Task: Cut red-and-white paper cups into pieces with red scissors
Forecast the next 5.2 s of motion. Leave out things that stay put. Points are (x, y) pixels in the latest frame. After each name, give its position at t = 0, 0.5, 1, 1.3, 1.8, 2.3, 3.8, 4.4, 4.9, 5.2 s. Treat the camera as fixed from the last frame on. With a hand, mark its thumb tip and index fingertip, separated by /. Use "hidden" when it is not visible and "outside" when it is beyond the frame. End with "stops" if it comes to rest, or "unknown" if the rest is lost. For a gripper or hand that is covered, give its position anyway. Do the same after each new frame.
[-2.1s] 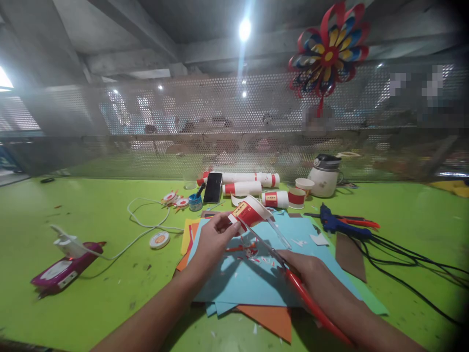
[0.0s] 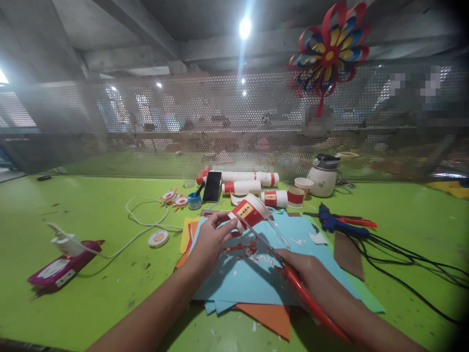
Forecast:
right hand: (279, 265)/(273, 275) (285, 266)/(275, 274) (286, 264)/(276, 274) (288, 273)/(277, 276) (285, 265)/(277, 277) (285, 266)/(279, 276) (284, 265)/(274, 274) (287, 264)/(275, 274) (289, 269)/(281, 278) (285, 265)/(276, 275)

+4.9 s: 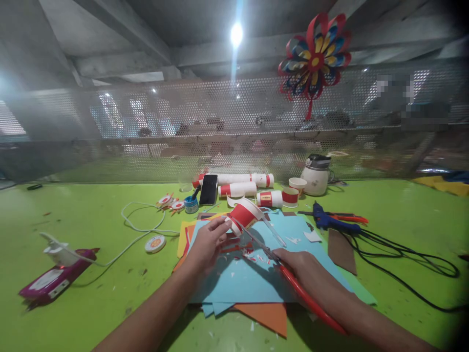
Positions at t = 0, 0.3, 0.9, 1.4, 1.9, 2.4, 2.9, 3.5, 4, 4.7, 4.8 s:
right hand: (284, 267)/(277, 277) (280, 264)/(272, 274) (280, 263)/(272, 274) (280, 265)/(271, 272) (276, 264)/(268, 270) (280, 265)/(270, 272) stops

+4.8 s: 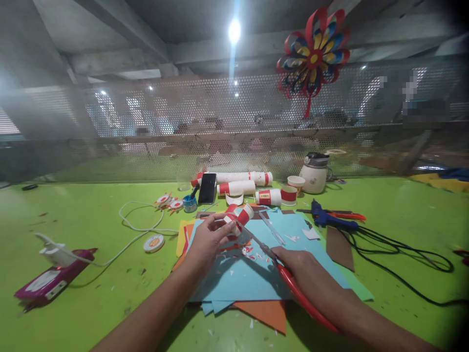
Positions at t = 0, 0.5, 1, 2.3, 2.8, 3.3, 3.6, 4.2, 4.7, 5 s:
red-handled scissors: (277, 263) (277, 263) (285, 249) (286, 254) (286, 254) (286, 254) (286, 254) (285, 252) (276, 244) (279, 258)
red-and-white paper cup with base: (236, 220) (235, 223) (212, 219) (214, 218) (217, 217) (218, 219) (221, 223) (221, 213) (221, 213) (229, 218)
red-and-white paper cup wall piece: hidden hidden (232, 226) (282, 186) (296, 179) (292, 184) stops
left hand: (235, 221)/(230, 218) (239, 224)/(233, 221) (214, 209)/(213, 211) (215, 209)/(211, 207) (221, 211)/(217, 207) (223, 213)/(220, 210) (225, 215)/(224, 208) (219, 212)/(220, 199) (225, 215)/(225, 210) (231, 220)/(229, 208)
right hand: (278, 263)/(270, 273) (280, 262)/(271, 271) (277, 253)/(283, 246) (285, 195)/(286, 190) (297, 190)/(297, 184) unknown

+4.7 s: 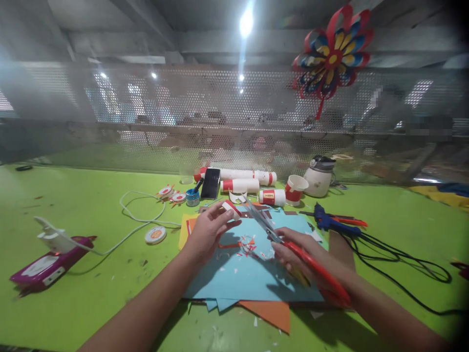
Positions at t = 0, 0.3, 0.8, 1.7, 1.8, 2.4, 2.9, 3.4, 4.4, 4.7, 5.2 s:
red-handled scissors: (286, 244) (288, 258) (289, 261) (286, 263) (285, 263) stops
red-and-white paper cup with base: (231, 209) (238, 215) (240, 218) (240, 220) stops
left hand: (235, 211)/(234, 206) (242, 217)/(237, 205) (242, 217)/(244, 211) (241, 216)/(244, 214) (241, 216)/(243, 214) (240, 216)/(243, 218) (240, 217)/(244, 218) (240, 217)/(243, 216) (240, 217)/(242, 215) stops
right hand: (276, 245)/(273, 244) (274, 263)/(273, 257) (275, 268)/(279, 270) (280, 264)/(280, 276) (280, 264)/(280, 277) (280, 263)/(272, 269) (282, 265)/(272, 270) (280, 263)/(270, 266) (282, 265)/(271, 265) (283, 265)/(273, 270) (281, 266)/(270, 266)

